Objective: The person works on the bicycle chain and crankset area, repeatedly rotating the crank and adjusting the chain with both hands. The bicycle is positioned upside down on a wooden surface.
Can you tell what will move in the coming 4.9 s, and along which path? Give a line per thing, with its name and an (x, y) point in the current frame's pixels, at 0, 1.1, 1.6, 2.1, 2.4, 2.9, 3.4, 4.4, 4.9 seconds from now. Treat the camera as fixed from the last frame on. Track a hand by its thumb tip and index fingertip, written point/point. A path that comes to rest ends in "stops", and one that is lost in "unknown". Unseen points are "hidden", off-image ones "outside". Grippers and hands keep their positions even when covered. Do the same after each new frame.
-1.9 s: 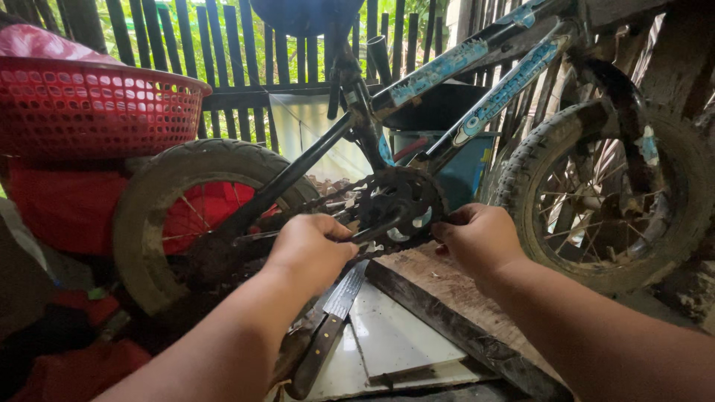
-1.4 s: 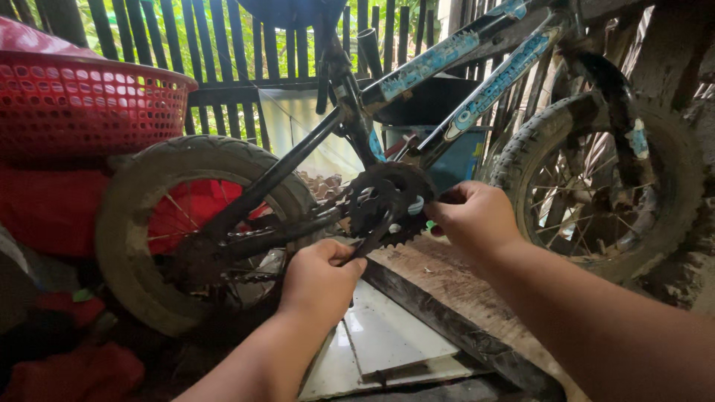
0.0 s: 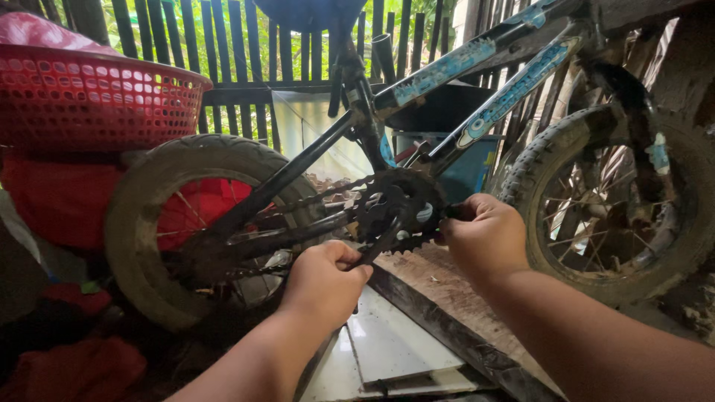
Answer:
left hand: (370, 269)/(361, 264) (371, 269)/(364, 266) (371, 270)/(363, 270) (377, 271)/(364, 264) (384, 272)/(358, 255) (382, 269)/(362, 263) (380, 272)/(358, 260) (384, 277)/(371, 271) (388, 277)/(365, 275)
right hand: (442, 219)/(443, 216) (438, 224)/(440, 221) (442, 226)/(444, 222) (440, 226)/(446, 221) (442, 224)/(445, 218) (439, 226)/(446, 218) (436, 228)/(443, 224) (411, 220)/(432, 229) (437, 233)/(440, 236)

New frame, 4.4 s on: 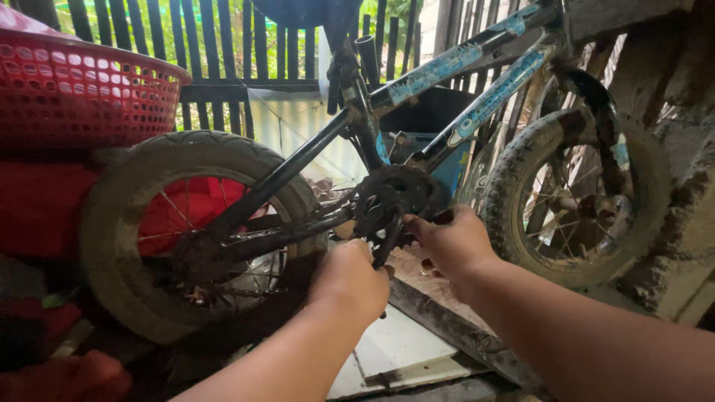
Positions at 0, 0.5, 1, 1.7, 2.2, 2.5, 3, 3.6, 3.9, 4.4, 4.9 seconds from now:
right hand: (408, 219)/(426, 226) (431, 230)/(432, 232) (431, 225)/(435, 220) (430, 214)/(435, 212) (442, 209)/(442, 208) (440, 211)/(437, 209) (435, 216)/(437, 214) (435, 219)/(433, 217) stops

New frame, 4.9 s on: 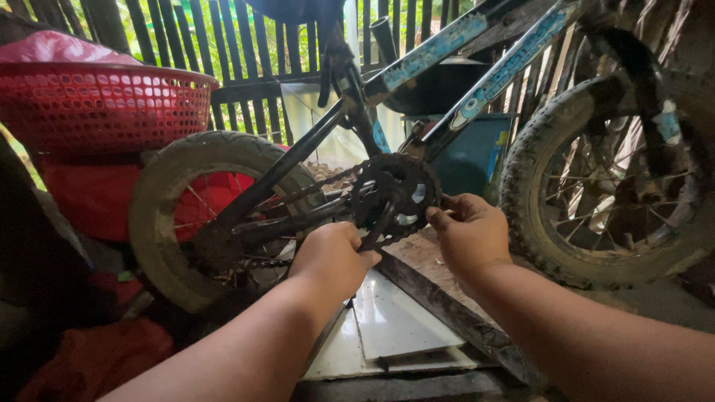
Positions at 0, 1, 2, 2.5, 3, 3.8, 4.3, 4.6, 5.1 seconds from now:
left hand: (377, 260)/(356, 250) (335, 197)/(311, 159) (308, 196)/(285, 141) (302, 196)/(288, 142) (301, 196)/(289, 141) (298, 200)/(289, 142) stops
right hand: (429, 208)/(434, 208) (427, 210)/(434, 207) (426, 211)/(432, 211) (421, 220)/(431, 206) (422, 220)/(434, 204) (419, 187)/(436, 152) (384, 201)/(385, 140) (376, 206)/(385, 143) (373, 223)/(388, 138)

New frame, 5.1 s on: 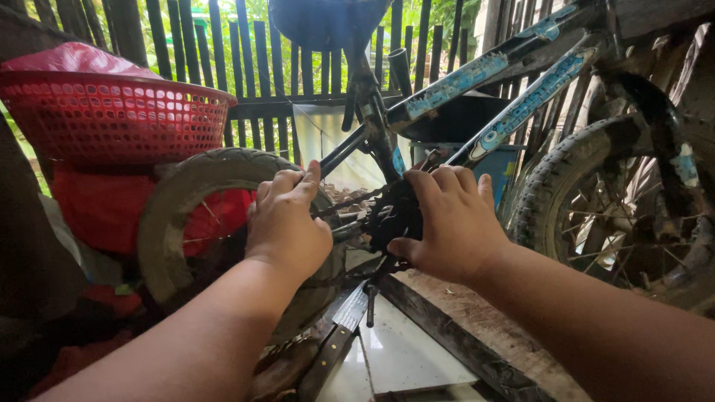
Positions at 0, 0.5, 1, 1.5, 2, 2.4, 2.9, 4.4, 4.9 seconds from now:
left hand: (317, 222)/(313, 164) (318, 227)/(312, 164) (308, 210)/(301, 177) (297, 202)/(293, 186) stops
right hand: (395, 249)/(413, 167) (394, 250)/(413, 169) (395, 252)/(411, 172) (397, 254)/(412, 172) (397, 253)/(413, 174) (399, 252)/(416, 174) (399, 253)/(417, 180) (389, 201)/(417, 141) (376, 213)/(405, 182)

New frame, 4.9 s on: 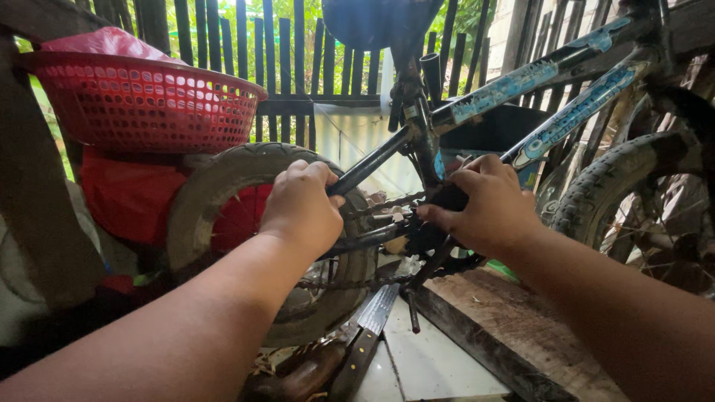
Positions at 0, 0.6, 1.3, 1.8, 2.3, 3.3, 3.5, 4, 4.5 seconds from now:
left hand: (339, 200)/(332, 182) (339, 184)/(339, 180) (372, 216)/(363, 202) (370, 230)/(366, 216) (377, 234)/(369, 210) (385, 249)/(374, 225) (378, 246)/(371, 213) (377, 253)/(374, 220) (372, 254)/(370, 224)

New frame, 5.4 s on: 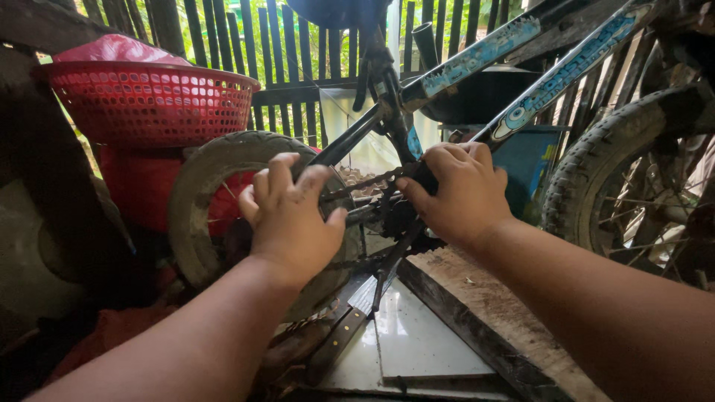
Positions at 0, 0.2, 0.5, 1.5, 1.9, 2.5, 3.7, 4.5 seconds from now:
small black and blue bicycle: (414, 168) (414, 168) (414, 167) (406, 172) (399, 172) (394, 170) (405, 168) (407, 168)
left hand: (341, 214)/(329, 176) (318, 186)/(297, 159) (311, 187)/(300, 171) (308, 190)/(294, 176) (304, 189)/(292, 174) (302, 187)/(291, 174) (315, 178)/(307, 163) (321, 186)/(301, 188)

